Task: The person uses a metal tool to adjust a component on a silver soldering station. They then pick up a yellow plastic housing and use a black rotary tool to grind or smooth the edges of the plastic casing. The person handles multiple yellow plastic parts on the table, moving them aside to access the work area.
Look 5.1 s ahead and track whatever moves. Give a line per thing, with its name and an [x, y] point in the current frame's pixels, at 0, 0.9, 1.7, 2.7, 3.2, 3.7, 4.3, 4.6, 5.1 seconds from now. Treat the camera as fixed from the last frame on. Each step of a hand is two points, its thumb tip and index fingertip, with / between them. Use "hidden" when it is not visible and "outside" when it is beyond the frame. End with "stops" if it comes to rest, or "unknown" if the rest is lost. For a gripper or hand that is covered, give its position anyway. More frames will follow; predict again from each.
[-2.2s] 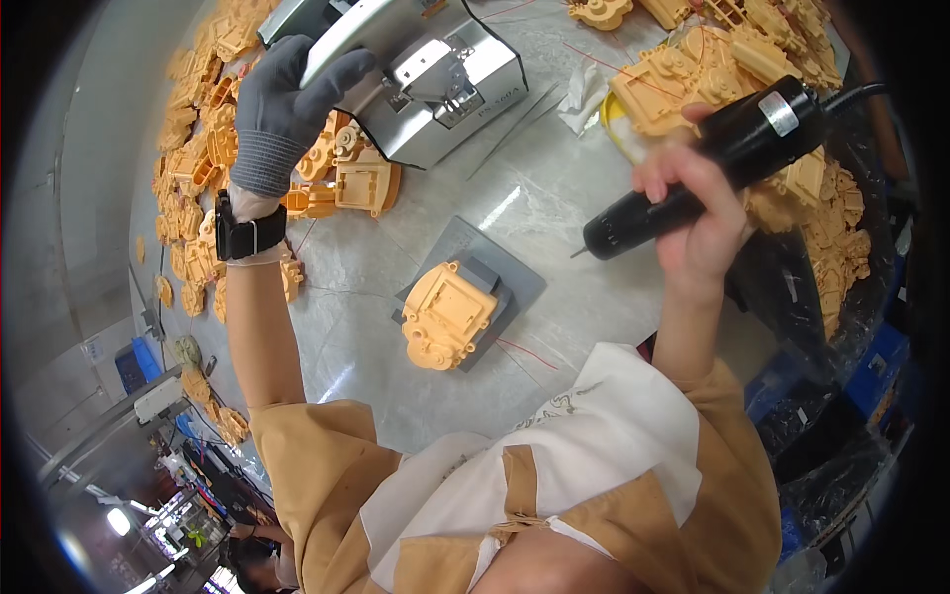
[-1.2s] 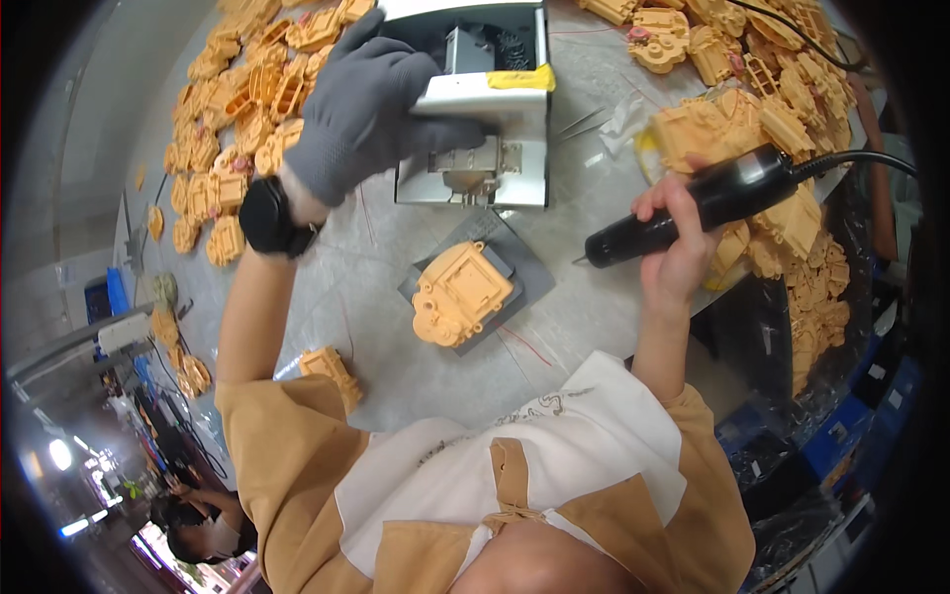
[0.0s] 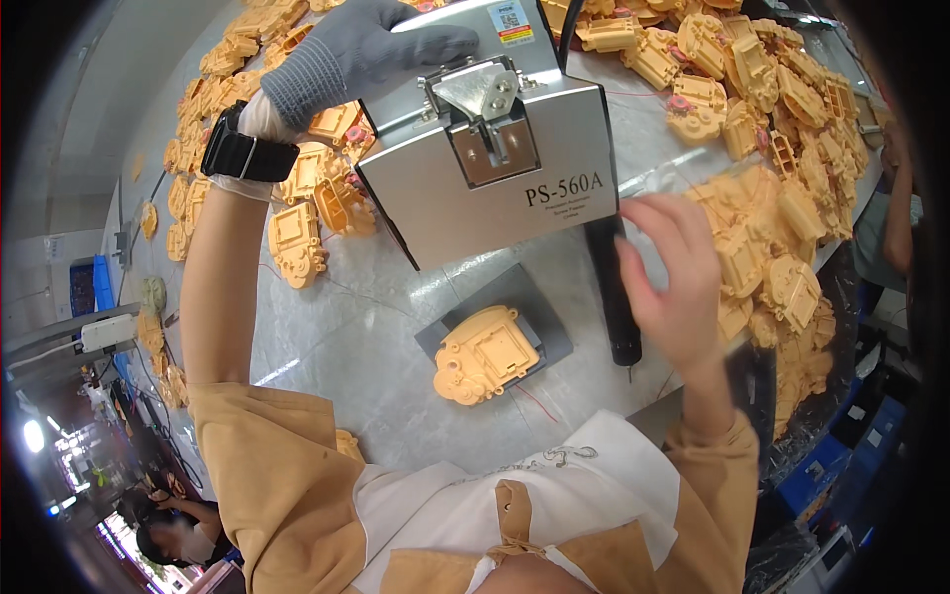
silver PS-560A screw feeder machine: [482, 134] [492, 137] [462, 136] [434, 149] [442, 145] [442, 149] [447, 137] [448, 137] [464, 143]
metal tweezers: hidden [680, 92] [720, 160] [587, 163] [620, 131] [593, 243] [578, 277] [579, 290] [558, 297]
left hand: [440, 44]/[419, 35] [454, 47]/[418, 52] [461, 56]/[412, 56] [437, 52]/[407, 46] [435, 60]/[405, 57] [430, 79]/[455, 65] [461, 66]/[419, 68] [460, 69]/[420, 67] [419, 81]/[427, 61]
right hand: [629, 246]/[624, 206] [721, 113]/[714, 107] [582, 135]/[560, 117] [531, 119]/[495, 101] [525, 123]/[506, 101] [505, 143]/[502, 128] [520, 181]/[494, 140] [523, 189]/[499, 152] [530, 200]/[515, 195]

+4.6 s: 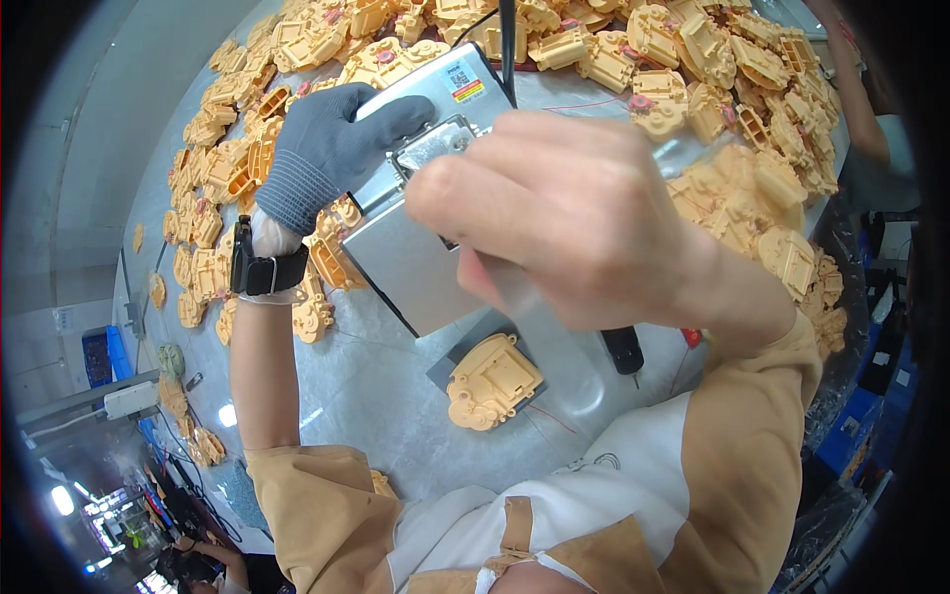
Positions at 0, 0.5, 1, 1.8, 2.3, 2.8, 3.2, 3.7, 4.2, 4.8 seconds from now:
silver PS-560A screw feeder machine: [423, 186] [440, 186] [444, 189] [417, 208] [454, 202] [445, 203] [459, 204] [457, 201] [467, 202] [466, 211]
metal tweezers: [534, 319] [521, 326] [625, 304] [524, 336] [640, 287] [652, 210] [638, 325] [549, 339] [548, 372] [534, 405]
left hand: [420, 121]/[386, 122] [388, 136]/[392, 114] [426, 116]/[390, 118] [412, 141]/[417, 124] [426, 128]/[401, 122] [435, 137]/[394, 130] [424, 137]/[400, 127] [439, 131]/[396, 126] [438, 134]/[399, 129] [437, 132]/[392, 139]
right hand: [486, 232]/[452, 210] [495, 239]/[477, 242] [532, 208]/[526, 189] [488, 229]/[450, 208] [528, 206]/[496, 204] [512, 217]/[493, 221] [527, 271]/[515, 251] [514, 274]/[487, 263] [506, 307]/[500, 274] [509, 336]/[510, 319]

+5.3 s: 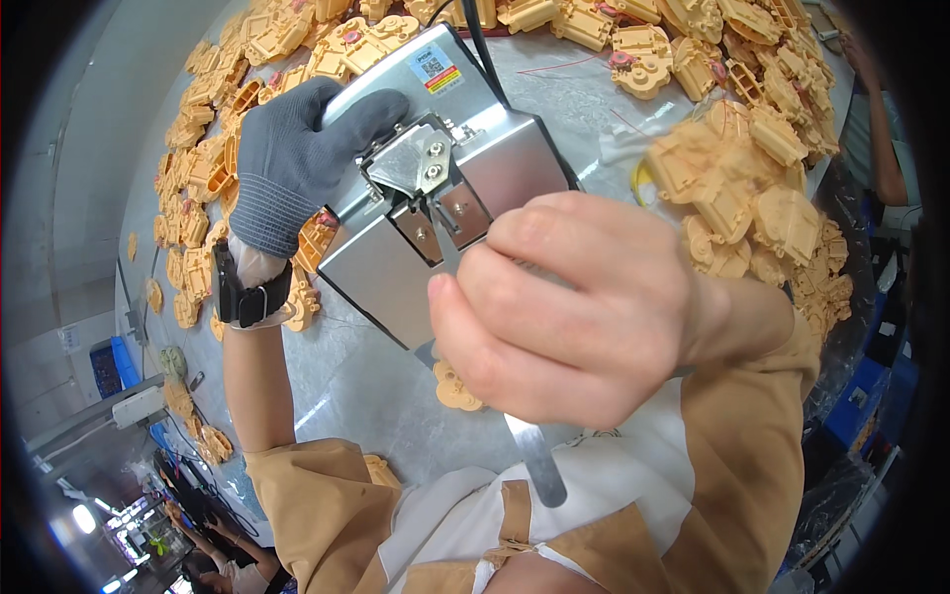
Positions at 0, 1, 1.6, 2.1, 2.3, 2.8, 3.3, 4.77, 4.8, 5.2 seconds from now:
silver PS-560A screw feeder machine: [433, 186] [428, 186] [439, 188] [444, 197] [442, 198] [453, 206] [456, 206] [471, 220] [472, 219] [459, 219]
metal tweezers: [505, 379] [533, 401] [526, 402] [522, 398] [523, 389] [515, 374] [571, 390] [598, 253] [617, 264] [567, 348]
left hand: [396, 104]/[359, 116] [396, 109]/[354, 116] [398, 114]/[360, 116] [403, 112]/[363, 119] [402, 113]/[362, 122] [409, 123]/[368, 123] [410, 121]/[366, 120] [421, 135]/[372, 129] stops
right hand: [484, 301]/[471, 301] [463, 305]/[472, 281] [461, 314]/[471, 291] [503, 320]/[491, 317] [510, 327]/[489, 328] [499, 348]/[478, 344] [489, 378]/[503, 333] [582, 271]/[568, 263] [619, 254]/[610, 242] [485, 332]/[464, 300]

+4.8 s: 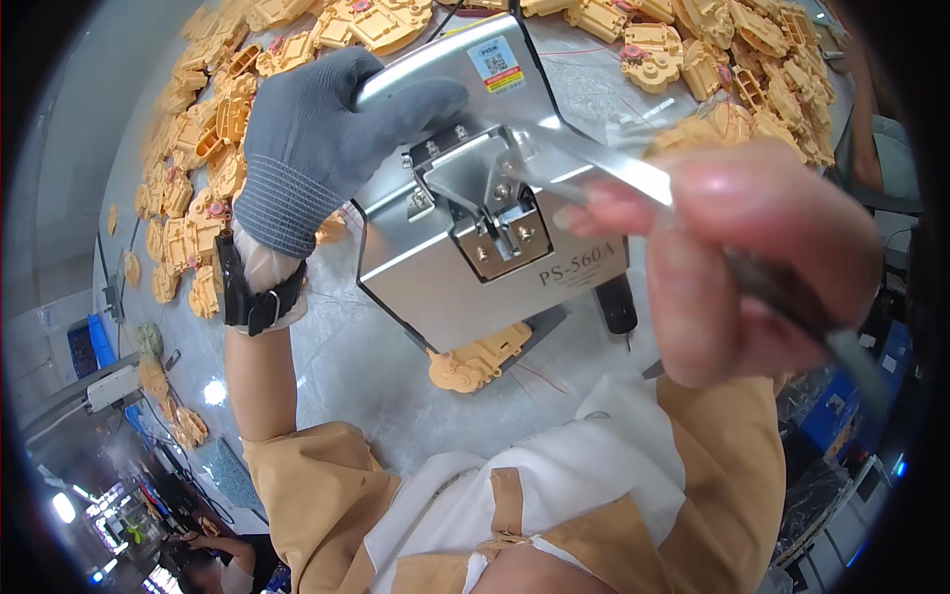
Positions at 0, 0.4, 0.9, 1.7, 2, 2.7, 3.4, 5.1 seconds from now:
silver PS-560A screw feeder machine: [482, 190] [470, 189] [478, 192] [465, 188] [469, 193] [464, 192] [453, 146] [461, 169]
metal tweezers: [675, 223] [616, 310] [547, 303] [713, 204] [685, 241] [776, 175] [651, 61] [564, 88]
left hand: [448, 96]/[388, 91] [449, 97]/[387, 96] [459, 108]/[396, 102] [430, 93]/[382, 91] [438, 98]/[387, 95] [431, 95]/[375, 89] [458, 135]/[396, 121] [202, 423]/[177, 406]
right hand: [671, 216]/[678, 197] [521, 295]/[520, 250] [502, 309]/[493, 299] [735, 250]/[766, 140] [684, 278]/[691, 153] [772, 182]/[788, 117] [629, 63]/[623, 50] [633, 161]/[627, 96]

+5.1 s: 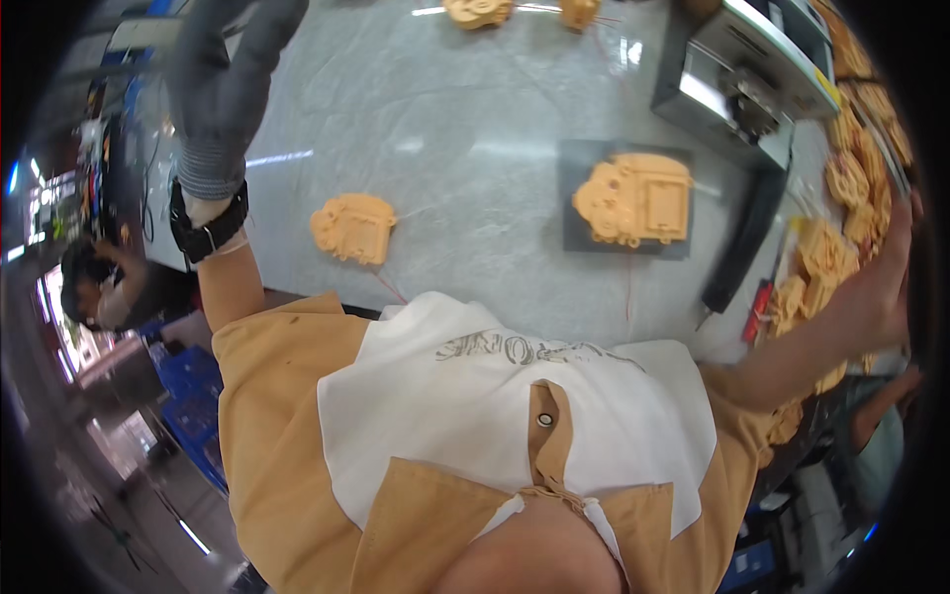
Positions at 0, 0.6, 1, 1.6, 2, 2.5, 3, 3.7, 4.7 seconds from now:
silver PS-560A screw feeder machine: [750, 74] [750, 74] [750, 74] [756, 105] [758, 53] [756, 50] [760, 50] stops
metal tweezers: [883, 148] [658, 273] [749, 515] [830, 437] [846, 220] [847, 179] [842, 169] [814, 155] [837, 173]
yellow plastic housing with red wire: [353, 227] [402, 164] [419, 143] stops
left hand: [298, 12]/outside [413, 205]/[376, 133] [611, 89]/outside [826, 65]/[823, 48] unknown
right hand: [880, 210]/[901, 187] [605, 264]/[621, 242] [800, 538]/[818, 475] [863, 390]/[874, 363] [830, 189]/[850, 198] [830, 138]/[853, 145] [824, 127]/[853, 134] [808, 122]/[827, 134] [821, 132]/[846, 147]

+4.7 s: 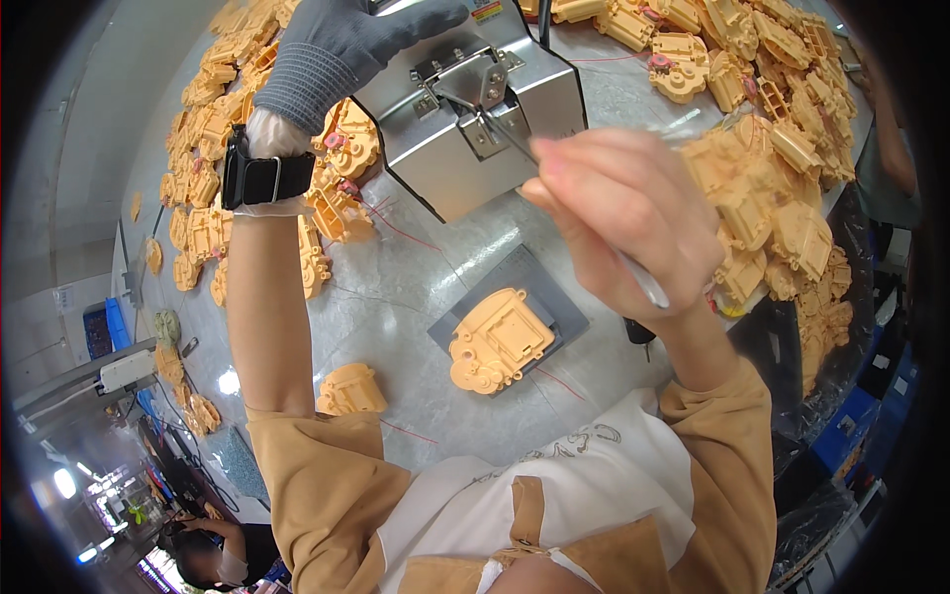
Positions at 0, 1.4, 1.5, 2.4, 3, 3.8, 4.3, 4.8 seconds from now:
metal tweezers: [579, 205] [557, 212] [534, 220] [533, 202] [551, 206] [553, 204] [570, 219] [576, 202]
right hand: [535, 178]/[558, 172] [520, 189]/[523, 179] [508, 189]/[493, 183] [489, 190]/[484, 188] [516, 186]/[516, 163] [541, 195]/[502, 172] [538, 194]/[515, 159] [537, 179]/[518, 139]

